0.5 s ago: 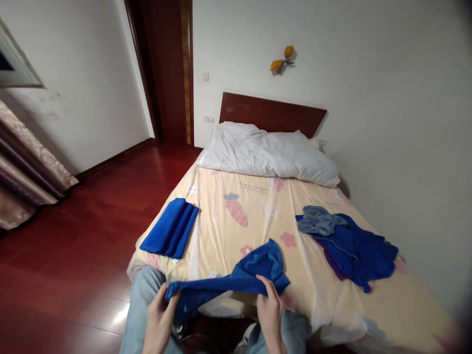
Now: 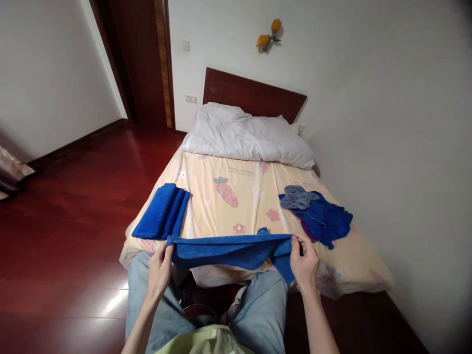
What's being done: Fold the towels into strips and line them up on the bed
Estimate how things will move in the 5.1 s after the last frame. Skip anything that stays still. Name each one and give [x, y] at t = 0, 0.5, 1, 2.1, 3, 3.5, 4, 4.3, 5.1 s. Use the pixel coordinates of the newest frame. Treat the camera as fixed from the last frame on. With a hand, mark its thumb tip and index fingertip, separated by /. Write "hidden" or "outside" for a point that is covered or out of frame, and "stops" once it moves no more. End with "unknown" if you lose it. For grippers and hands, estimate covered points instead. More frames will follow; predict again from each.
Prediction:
blue microfiber towel: [243, 252] [256, 245] [263, 243] [254, 254] [230, 249] [254, 243] [268, 203] [264, 198] [246, 234]
left hand: [173, 242]/[177, 241] [188, 221]/[184, 215] [212, 220]/[205, 218] [187, 234]/[196, 233] [164, 190]/[157, 185] [185, 194]/[178, 191] [210, 164]/[201, 166] [197, 190]/[191, 188] [190, 246]/[187, 248]
right hand: [293, 237]/[290, 236] [297, 230]/[292, 228] [301, 241]/[298, 242] [296, 254]/[297, 252] [310, 267]/[303, 266] unknown

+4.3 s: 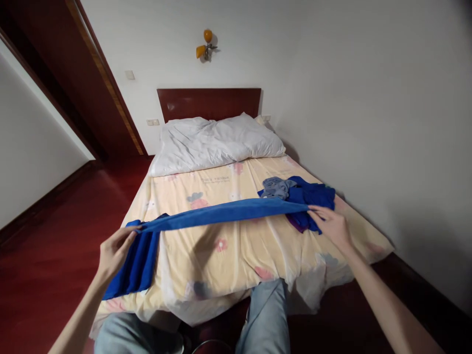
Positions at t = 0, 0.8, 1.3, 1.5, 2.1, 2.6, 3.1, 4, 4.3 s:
blue microfiber towel: [225, 212] [228, 253] [225, 254] [224, 256] [228, 254] [229, 254] [228, 248] stops
left hand: [139, 233]/[139, 230] [160, 295]/[162, 295] [169, 249]/[173, 250] [172, 238]/[175, 235] [171, 231]/[170, 231] [171, 232]/[171, 232] [195, 243]/[197, 237] [243, 282]/[240, 285] [241, 276]/[240, 285]
right hand: [309, 213]/[308, 208] [301, 263]/[305, 263] [287, 228]/[284, 225] [280, 219]/[277, 216] [279, 215]/[277, 216] [277, 218]/[275, 218] [264, 216]/[260, 212] [231, 223]/[227, 222] [226, 225]/[224, 224]

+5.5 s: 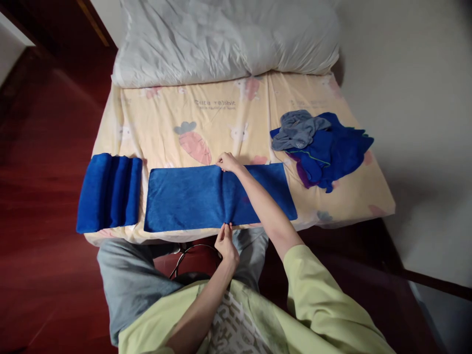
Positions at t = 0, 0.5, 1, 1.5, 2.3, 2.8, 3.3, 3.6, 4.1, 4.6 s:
blue microfiber towel: [222, 197] [224, 195] [223, 196] [220, 196] [183, 203] [198, 237] [182, 140] [194, 163] [205, 195] [205, 198]
left hand: [227, 225]/[225, 224] [227, 226]/[223, 225] [228, 226]/[223, 225] [216, 230]/[211, 225] [6, 145]/[26, 137] [81, 152]/[78, 149] [99, 70]/[104, 68] [138, 166]/[139, 155] [173, 223]/[173, 222] [168, 226]/[168, 226]
right hand: [218, 164]/[217, 167] [220, 161]/[219, 161] [221, 167]/[219, 164] [225, 154]/[227, 153] [304, 138]/[302, 126] [316, 198]/[317, 179] [268, 113]/[278, 114] [256, 181]/[259, 177] [233, 224]/[235, 225] [234, 232]/[237, 235]

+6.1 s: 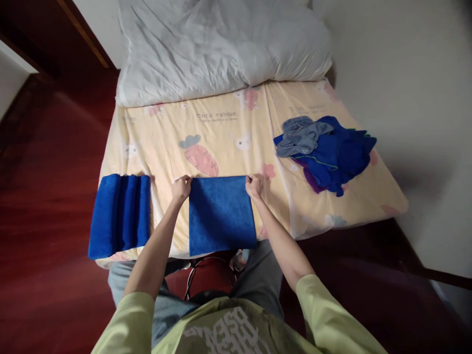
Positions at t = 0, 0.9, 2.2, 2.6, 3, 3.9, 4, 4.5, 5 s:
blue microfiber towel: [221, 214] [222, 213] [215, 186] [216, 189] [216, 189] [217, 214] stops
left hand: [191, 178]/[192, 180] [197, 180]/[194, 182] [214, 191]/[214, 181] [202, 230]/[206, 219] [192, 230]/[198, 219] [185, 251]/[193, 243] stops
right hand: [248, 177]/[245, 178] [240, 180]/[242, 181] [219, 186]/[217, 175] [240, 222]/[232, 213] [251, 219]/[239, 213] [254, 244]/[245, 241] [255, 246]/[246, 243] [253, 245]/[245, 243] [253, 242]/[247, 237]

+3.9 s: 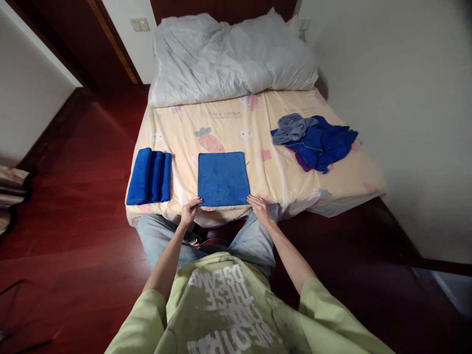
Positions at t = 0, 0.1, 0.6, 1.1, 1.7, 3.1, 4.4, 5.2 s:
left hand: [196, 206]/[203, 202] [196, 207]/[203, 202] [197, 206]/[202, 202] [198, 203]/[201, 201] [197, 193]/[198, 194] [198, 191]/[198, 193] [202, 203]/[205, 193] [197, 211]/[205, 207]
right hand: [252, 204]/[244, 203] [253, 205]/[245, 203] [251, 205]/[244, 204] [251, 203]/[246, 200] [251, 193]/[249, 194] [249, 191]/[248, 193] [247, 202]/[242, 194] [251, 209]/[243, 206]

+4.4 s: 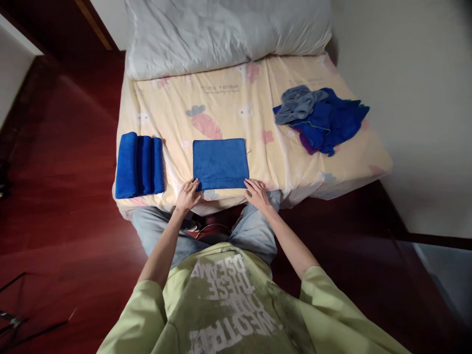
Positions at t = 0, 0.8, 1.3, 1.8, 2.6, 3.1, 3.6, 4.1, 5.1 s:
blue microfiber towel: [221, 163] [220, 176] [221, 173] [221, 171] [221, 171] [220, 171] [221, 170] [220, 171] [220, 177]
left hand: [199, 193]/[202, 182] [194, 202]/[202, 197] [193, 195]/[195, 191] [194, 183]/[194, 184] [193, 184]/[193, 185] [194, 184]/[193, 181] [195, 184]/[196, 183] [199, 194]/[204, 184] [193, 196]/[197, 191]
right hand: [247, 190]/[241, 182] [251, 198]/[243, 195] [252, 189]/[249, 187] unknown

